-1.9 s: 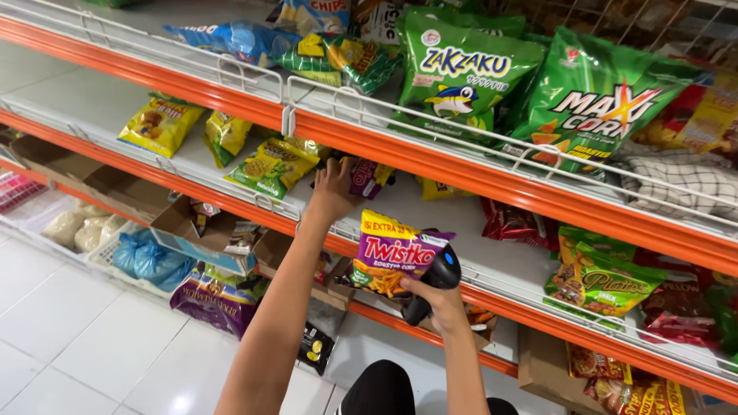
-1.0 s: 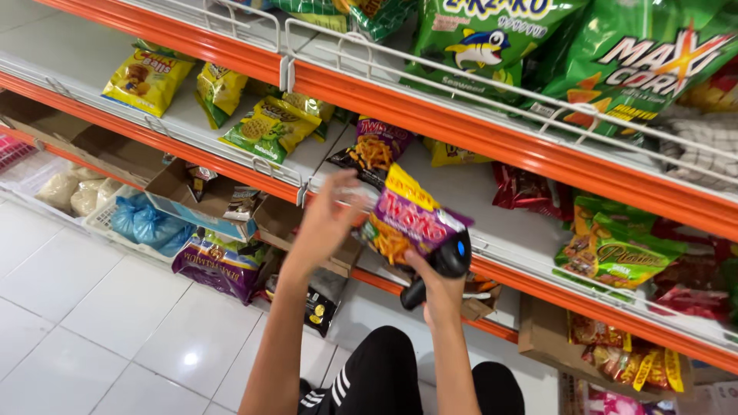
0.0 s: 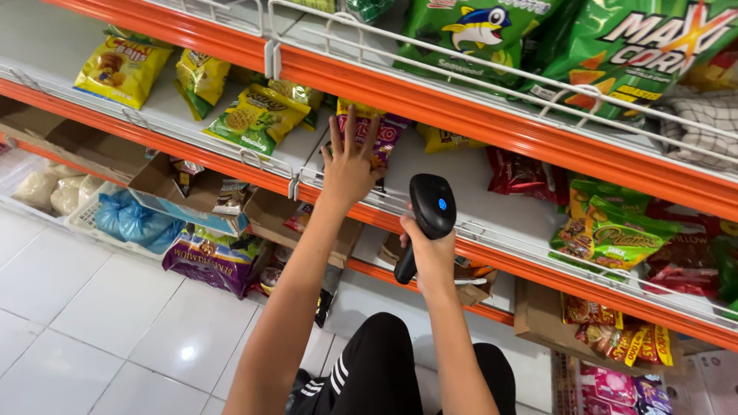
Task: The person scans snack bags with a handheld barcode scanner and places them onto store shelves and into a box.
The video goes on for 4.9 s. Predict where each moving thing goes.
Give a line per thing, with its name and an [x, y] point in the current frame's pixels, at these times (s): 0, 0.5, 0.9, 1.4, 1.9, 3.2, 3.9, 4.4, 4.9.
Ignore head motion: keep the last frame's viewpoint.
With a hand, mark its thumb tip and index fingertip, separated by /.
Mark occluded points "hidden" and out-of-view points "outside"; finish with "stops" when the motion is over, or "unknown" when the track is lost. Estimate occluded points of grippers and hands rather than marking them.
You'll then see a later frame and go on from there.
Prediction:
black handheld barcode scanner: [429, 213] [486, 303] outside outside outside [407, 407] [423, 312] [404, 215] [381, 196]
purple Twistko snack bag: [374, 136] [354, 139] [354, 139] [354, 139] [354, 139] [354, 139] [354, 139] hidden hidden
purple Twistko snack bag: hidden hidden hidden hidden hidden [388, 301] [380, 265] [358, 145] [363, 145]
left hand: [384, 173]/[377, 115] [420, 216]/[419, 190] outside outside outside [386, 317]/[385, 302] [363, 298]/[334, 256] [349, 171]/[333, 143] [355, 175]/[323, 134]
right hand: [404, 218]/[410, 205] [463, 308]/[472, 302] outside outside outside outside/[404, 402] [396, 321]/[401, 297] [374, 226]/[384, 219] [364, 215]/[373, 209]

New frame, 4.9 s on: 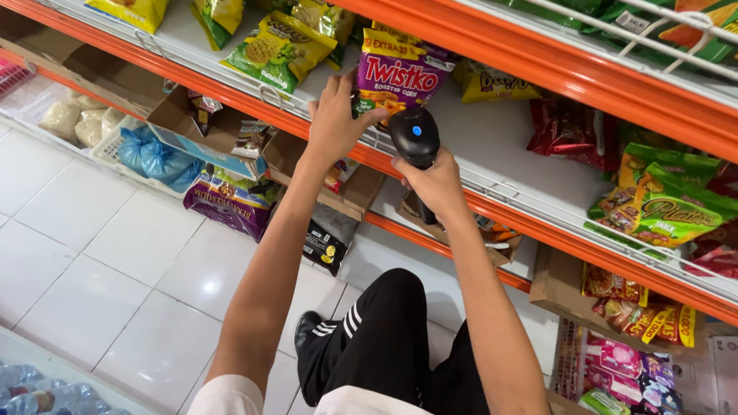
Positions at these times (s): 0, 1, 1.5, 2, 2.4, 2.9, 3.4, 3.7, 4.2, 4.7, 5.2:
black handheld barcode scanner: [415, 138] [546, 355] outside outside outside outside outside [529, 388] [478, 288] [461, 184] [459, 148]
purple Twistko snack bag: [398, 81] [390, 113] stops
purple Twistko snack bag: hidden hidden outside outside outside [571, 357] [511, 311] [492, 291] [430, 256] [401, 115] [421, 88]
left hand: [387, 114]/[354, 65] [505, 340]/[519, 332] outside outside outside [552, 324]/[589, 343] [486, 281]/[532, 298] [478, 281]/[496, 281] [393, 262]/[398, 216] [391, 144]/[369, 99] [408, 108]/[386, 58]
right hand: [394, 158]/[405, 152] [525, 364]/[538, 360] outside outside outside outside outside [493, 385]/[502, 389] [442, 304]/[453, 274] [430, 203]/[439, 193] [429, 163]/[436, 154]

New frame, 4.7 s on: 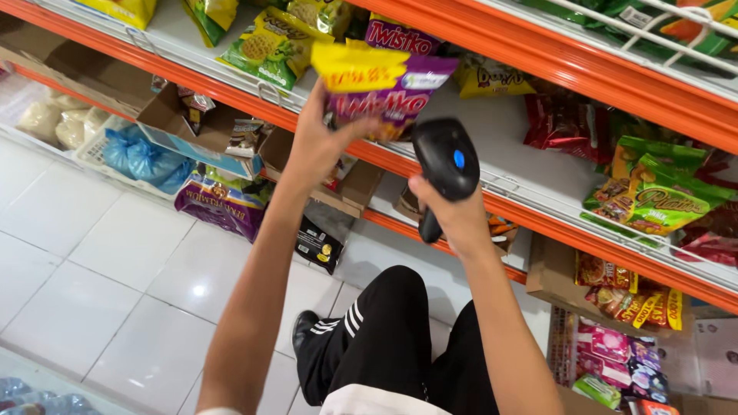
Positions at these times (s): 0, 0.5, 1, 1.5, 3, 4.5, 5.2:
black handheld barcode scanner: [445, 164] [442, 128] [483, 169] outside outside [434, 281] [418, 311]
purple Twistko snack bag: [382, 92] [403, 59] [426, 75] stops
purple Twistko snack bag: outside outside outside outside outside [377, 239] [355, 234]
left hand: [373, 124]/[350, 79] [390, 90]/[367, 38] [404, 113]/[367, 62] [592, 375]/[607, 360] [593, 412]/outside [378, 253]/[372, 244] [359, 248]/[346, 236]
right hand: [414, 185]/[424, 174] [413, 143]/[419, 135] [449, 176]/[456, 179] outside/[608, 413] outside [406, 289]/[416, 283] [414, 340]/[421, 311]

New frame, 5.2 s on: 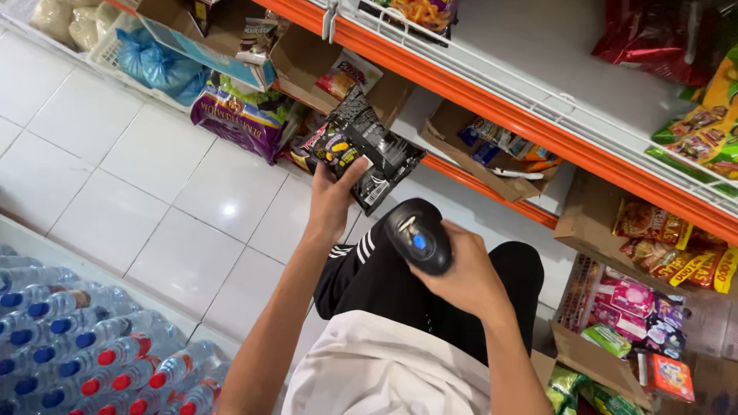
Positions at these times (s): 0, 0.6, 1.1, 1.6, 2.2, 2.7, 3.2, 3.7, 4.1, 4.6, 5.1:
black handheld barcode scanner: [417, 236] [476, 187] [468, 88] [452, 30] [445, 41] [498, 13] outside [485, 6] outside [499, 108] [610, 384]
purple Twistko snack bag: [360, 150] [399, 148] outside outside outside outside outside outside outside outside outside
left hand: [360, 164]/[348, 150] [400, 181]/[374, 132] [422, 29]/outside outside [409, 10]/outside [408, 8]/outside outside outside outside [388, 95]/[368, 54] [592, 356]/[608, 355]
right hand: [409, 265]/[421, 237] [434, 197]/[438, 183] [424, 115]/[449, 87] [419, 70]/[446, 22] [419, 80]/[444, 53] [460, 1]/outside outside outside/[451, 1] outside [467, 114]/[472, 94] [584, 378]/[589, 377]

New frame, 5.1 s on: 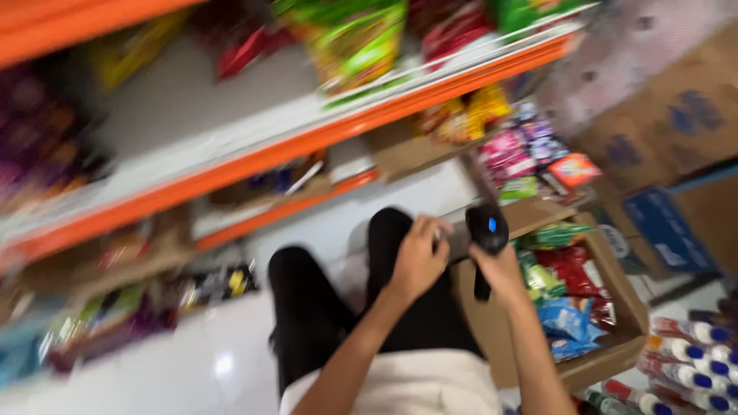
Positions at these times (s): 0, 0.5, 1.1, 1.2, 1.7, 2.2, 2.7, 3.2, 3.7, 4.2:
black handheld barcode scanner: [487, 232] [597, 314] [540, 264] [550, 269] [577, 303] [570, 286] [511, 240] [454, 227] [374, 329] [381, 336]
green brick-pattern snack bag: [536, 280] [536, 280] [536, 280] [536, 280] [546, 261] [530, 263] [441, 211] [372, 231] [314, 239] [310, 239]
left hand: [443, 240]/[448, 229] [531, 260]/[527, 259] [505, 250]/[506, 249] [505, 251]/[505, 244] [543, 272]/[547, 240] [540, 244]/[521, 230] [456, 224]/[446, 203] [375, 253]/[365, 227] [320, 255]/[305, 235] [310, 253]/[299, 235]
right hand: [472, 246]/[474, 242] [574, 311]/[575, 316] [527, 274]/[535, 270] [535, 279]/[545, 270] [548, 308]/[560, 293] [534, 291]/[545, 282] [484, 244]/[496, 238] [426, 242]/[449, 233] [367, 353]/[366, 324] [376, 361]/[371, 340]

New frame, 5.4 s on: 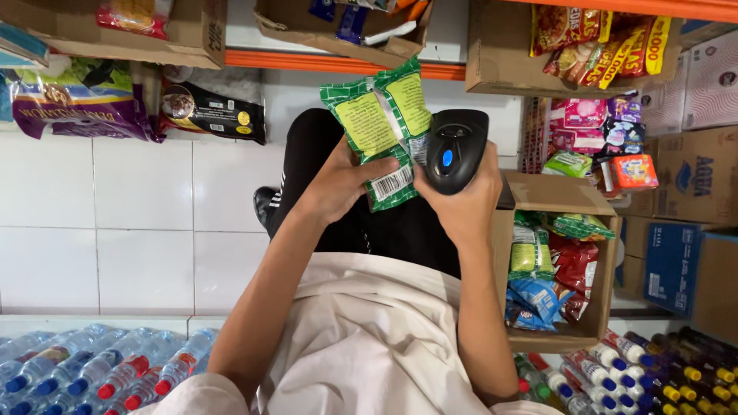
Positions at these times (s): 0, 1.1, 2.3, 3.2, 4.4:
black handheld barcode scanner: [454, 150] [492, 154] [464, 116] outside outside
green brick-pattern snack bag: [382, 133] [406, 94] [417, 71] outside outside
left hand: [392, 163]/[382, 125] [415, 138]/[414, 120] [409, 143]/[376, 74] [174, 22]/outside unknown
right hand: [413, 166]/[448, 146] [452, 174]/[465, 154] [401, 142]/[437, 81] [274, 35]/outside outside

